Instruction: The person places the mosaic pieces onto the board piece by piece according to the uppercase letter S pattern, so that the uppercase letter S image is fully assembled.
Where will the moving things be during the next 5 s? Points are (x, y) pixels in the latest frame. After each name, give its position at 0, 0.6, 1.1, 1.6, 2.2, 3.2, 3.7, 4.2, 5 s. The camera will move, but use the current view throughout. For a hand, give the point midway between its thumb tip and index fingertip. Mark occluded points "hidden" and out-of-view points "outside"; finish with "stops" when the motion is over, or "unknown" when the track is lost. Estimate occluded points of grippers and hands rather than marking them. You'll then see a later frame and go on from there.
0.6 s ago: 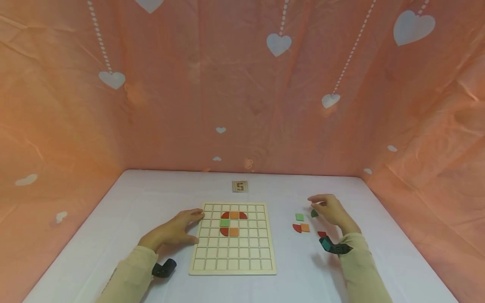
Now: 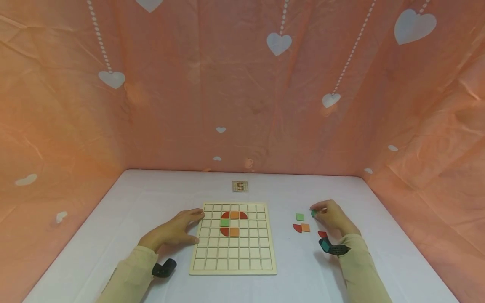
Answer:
dark green quarter-circle tile: (314, 214) (314, 213) (312, 207) (301, 203) (287, 207) (264, 213) (256, 218) (247, 219) (243, 227)
right hand: (310, 214) (310, 215) (310, 208) (297, 204) (284, 205) (261, 211) (251, 217) (243, 218) (239, 226)

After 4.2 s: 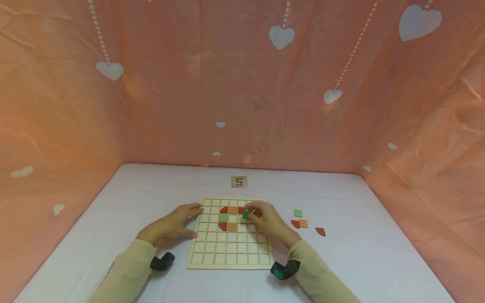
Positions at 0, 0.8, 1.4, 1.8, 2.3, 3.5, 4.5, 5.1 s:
dark green quarter-circle tile: (246, 215) (242, 223) (240, 226) stops
right hand: (242, 213) (238, 222) (237, 224) (236, 225) (236, 225) (236, 228) (238, 225) (254, 211)

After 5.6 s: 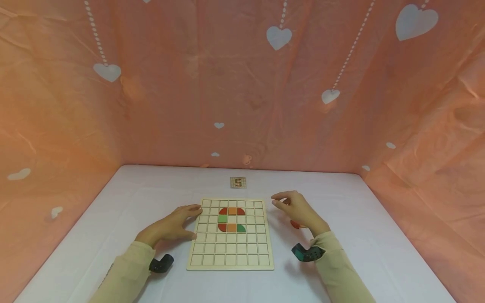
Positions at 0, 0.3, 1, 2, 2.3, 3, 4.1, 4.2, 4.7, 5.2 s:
light green square tile: (297, 213) (297, 213) (297, 213) (295, 211) (288, 209) (274, 210) (260, 217) (258, 219) (252, 224) (246, 231)
right hand: (269, 201) (278, 200) (293, 212) (293, 212) (286, 211) (272, 212) (256, 219) (255, 220) (250, 225) (243, 231)

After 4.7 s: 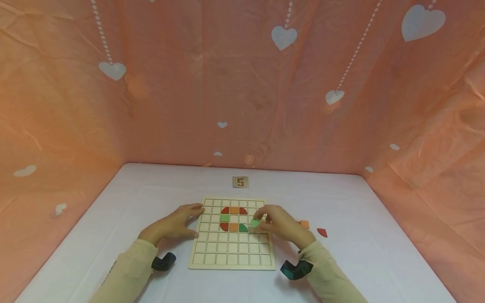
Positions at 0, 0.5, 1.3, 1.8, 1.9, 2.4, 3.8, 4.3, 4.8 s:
light green square tile: (255, 224) (249, 230) (245, 237) stops
right hand: (252, 225) (245, 231) (241, 238) (240, 238) (240, 238) (240, 239) (239, 237) (245, 228) (265, 225)

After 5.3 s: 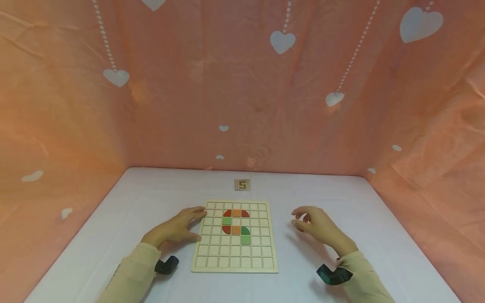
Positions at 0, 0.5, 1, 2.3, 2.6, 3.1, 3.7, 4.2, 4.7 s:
red quarter-circle tile: (325, 234) (325, 234) (324, 234) (313, 216) (308, 216) (298, 214) (282, 221) (265, 226) (252, 233)
right hand: (290, 220) (312, 225) (323, 232) (309, 217) (304, 217) (295, 214) (279, 219) (262, 225) (248, 233)

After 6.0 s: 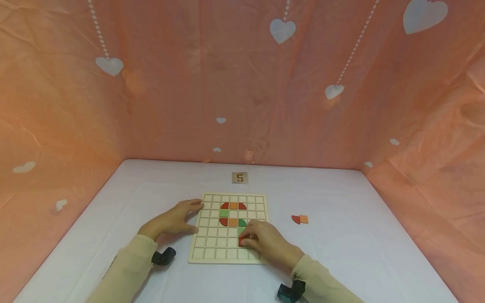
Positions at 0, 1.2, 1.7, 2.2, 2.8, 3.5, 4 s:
right hand: (236, 241) (236, 243) (236, 243) (236, 243) (236, 247) (258, 219) (284, 206)

